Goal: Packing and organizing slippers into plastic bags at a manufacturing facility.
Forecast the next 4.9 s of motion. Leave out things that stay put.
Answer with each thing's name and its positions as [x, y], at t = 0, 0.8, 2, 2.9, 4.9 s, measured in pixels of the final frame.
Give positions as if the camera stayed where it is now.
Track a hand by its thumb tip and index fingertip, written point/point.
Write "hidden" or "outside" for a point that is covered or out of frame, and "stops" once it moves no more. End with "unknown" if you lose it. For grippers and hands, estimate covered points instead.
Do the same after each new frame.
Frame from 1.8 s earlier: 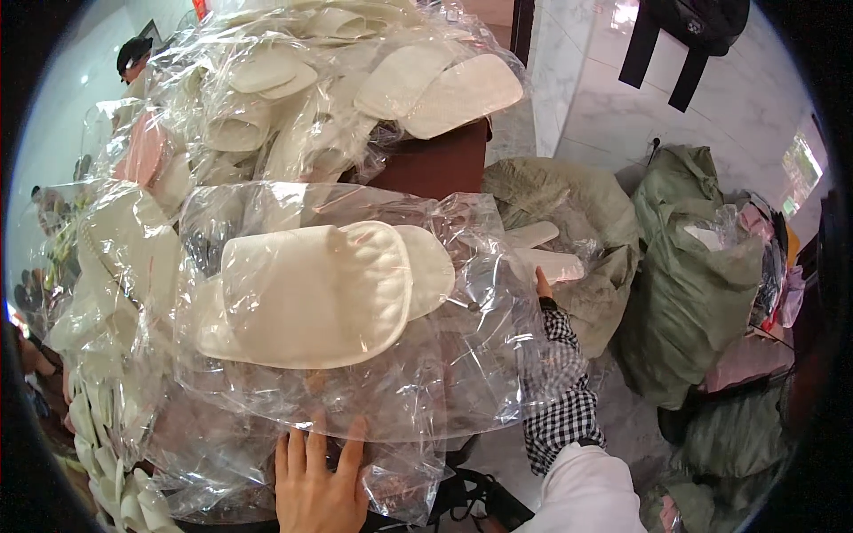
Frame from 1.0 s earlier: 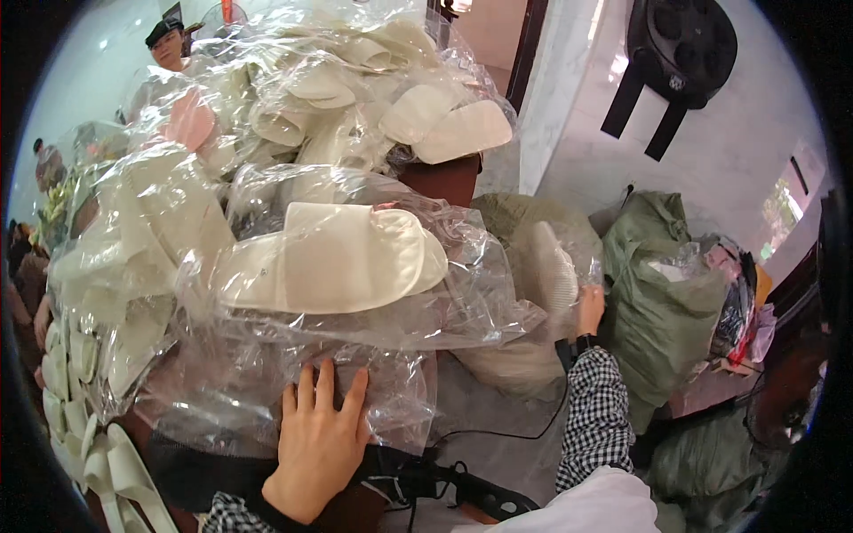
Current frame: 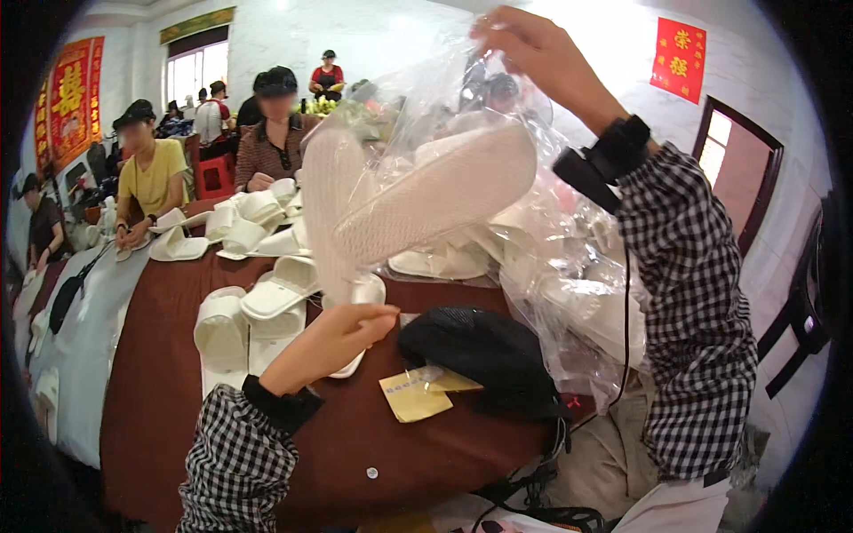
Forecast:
clear plastic bag: [426, 147] [468, 121] [634, 289] [581, 341] [571, 338]
white slipper: [437, 191] [439, 270] stops
white slipper: [333, 207] [308, 290] stops
clear plastic bag: [586, 306] hidden hidden [610, 317] [575, 118]
white slipper: [593, 313] hidden hidden [599, 317] [367, 243]
white slipper: hidden hidden hidden [619, 333] [416, 224]
left hand: [388, 324]/[391, 316] [409, 334]/[403, 292] [623, 292]/[652, 222] [591, 402]/[585, 392] [603, 359]/[602, 342]
right hand: [488, 50]/[474, 35] [520, 46]/[514, 22] [655, 332]/[658, 296] [646, 325]/[646, 320] [596, 60]/[592, 57]

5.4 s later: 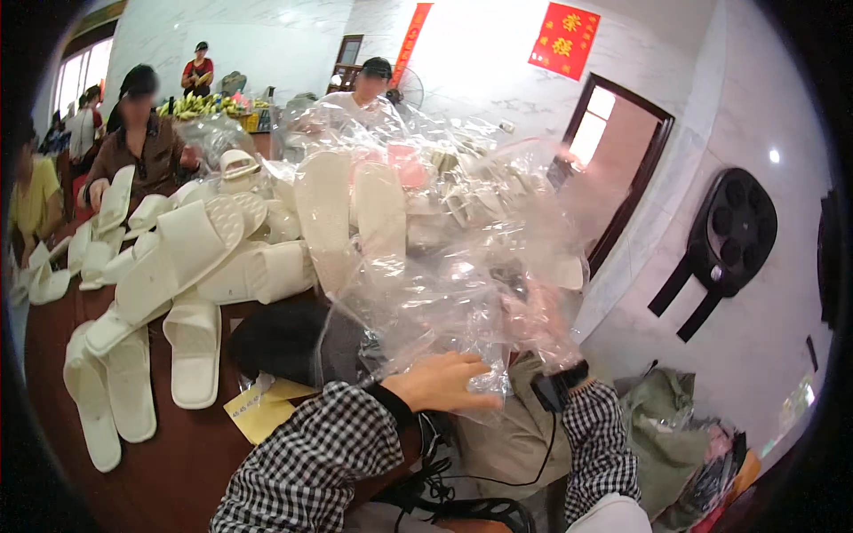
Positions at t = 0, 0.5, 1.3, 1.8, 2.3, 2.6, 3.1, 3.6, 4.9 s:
clear plastic bag: [493, 247] [476, 276] [457, 319] [463, 322] [455, 295] [434, 306] [442, 310] [448, 335] [446, 336]
left hand: [488, 393]/[483, 364] [466, 399]/[487, 389] [441, 361]/[450, 332] [423, 340]/[421, 324] [461, 350]/[462, 333] [469, 414]/[480, 397] [459, 348]/[470, 330] [472, 403]/[479, 376] [415, 363]/[405, 348]
right hand: [506, 302]/[514, 278] [542, 282]/[502, 289] [532, 306]/[519, 294] [536, 310]/[513, 312] [544, 276]/[539, 266] [493, 286]/[506, 277] [541, 295]/[520, 282] [531, 314]/[529, 307] [469, 263]/[461, 256]

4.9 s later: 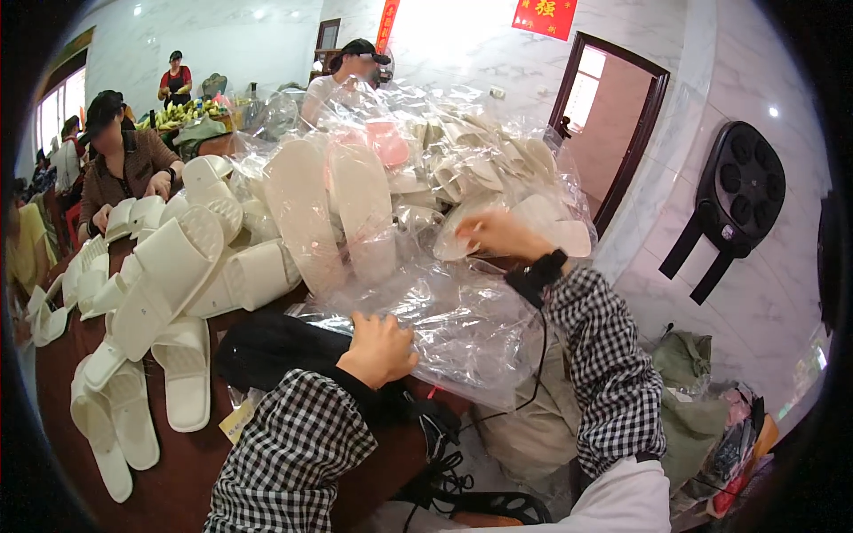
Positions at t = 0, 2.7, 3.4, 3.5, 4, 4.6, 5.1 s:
clear plastic bag: [540, 229] [510, 189] [489, 278] [480, 278] [459, 303] [441, 305] [426, 307]
left hand: [413, 356]/[402, 340] [202, 366]/[200, 303] [461, 356]/[502, 296] [465, 343]/[512, 301] [437, 354]/[486, 344] [436, 388]/[455, 364] [436, 387]/[448, 372]
right hand: [461, 243]/[452, 235] [533, 197]/[522, 187] [498, 291]/[490, 270] [524, 285]/[509, 263] [530, 273]/[516, 275] [521, 253]/[513, 239] [492, 287]/[497, 289]

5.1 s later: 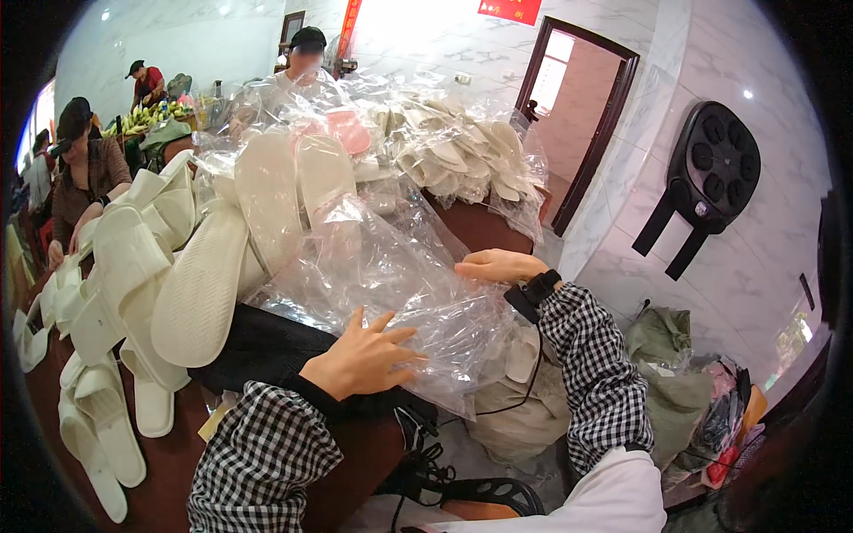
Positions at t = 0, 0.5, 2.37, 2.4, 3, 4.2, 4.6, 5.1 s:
clear plastic bag: [393, 293] [396, 289] [436, 289] stops
bagged pair of white slippers: [296, 197] [296, 197] [287, 176] [293, 173] [328, 232] [336, 240] stops
left hand: [410, 375]/[421, 359] [417, 376]/[425, 350] [306, 149]/[311, 138] [311, 148]/[315, 137] [373, 287]/[378, 266] [288, 374]/[295, 341] [294, 382]/[296, 349] [275, 411]/[272, 380]
right hand: [460, 270]/[466, 271] [463, 255]/[468, 246] [369, 272]/[346, 262] [363, 270]/[340, 259] [381, 202]/[369, 195] [383, 323]/[380, 325] [462, 327]/[458, 327] unknown

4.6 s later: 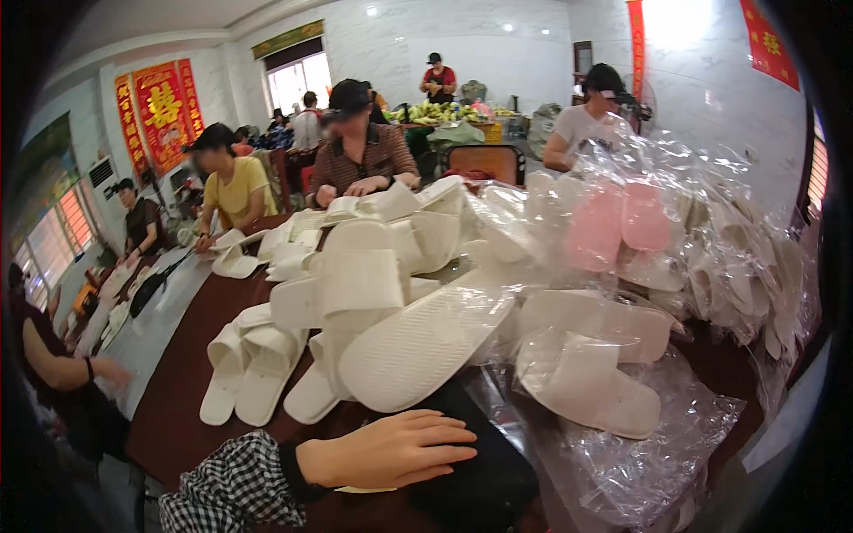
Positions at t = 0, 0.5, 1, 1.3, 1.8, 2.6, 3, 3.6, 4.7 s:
clear plastic bag: hidden hidden hidden [602, 257] [324, 432] [367, 395] [367, 319] [745, 240] [697, 426]
white slipper: hidden hidden hidden [610, 205] [398, 343] [446, 322] [435, 283] [428, 334] [396, 341]
white slipper: hidden hidden hidden [680, 279] [403, 426] [442, 435] [435, 388] [419, 442] [433, 459]
left hand: [450, 473]/[477, 449] [408, 488]/[428, 468] [382, 525]/[422, 486] [398, 492]/[512, 433] [338, 375]/[375, 365] [310, 362]/[361, 326] [317, 331]/[350, 317] [364, 378]/[362, 331] [312, 347]/[311, 307]

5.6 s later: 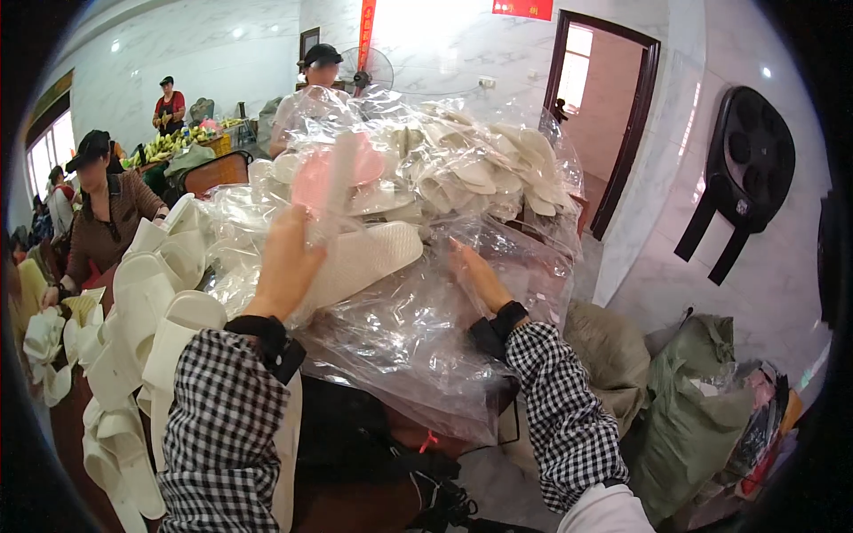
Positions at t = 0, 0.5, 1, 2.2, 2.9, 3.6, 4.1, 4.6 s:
bagged pair of white slippers: [344, 240] [323, 257] [341, 325] stops
clear plastic bag: [446, 313] [426, 392] stops
white slipper: [107, 469] [107, 469] [107, 469] [107, 469] [128, 483] [95, 483] hidden hidden
white slipper: [128, 461] [128, 461] [128, 461] [128, 461] [128, 461] [128, 461] [95, 461] hidden
left hand: [318, 248]/[316, 219] [367, 262]/[383, 226] [249, 444]/[263, 399] [111, 462]/[109, 454] [128, 496]/[94, 454] [120, 485]/[106, 457] [123, 484]/[115, 456] [84, 454]/[80, 442]
right hand: [470, 246]/[452, 242] [384, 362]/[354, 341] [493, 356]/[453, 320] [248, 500]/[217, 499] [231, 506]/[216, 492] [215, 493]/[213, 489] [189, 486]/[181, 485] [194, 401]/[188, 386]

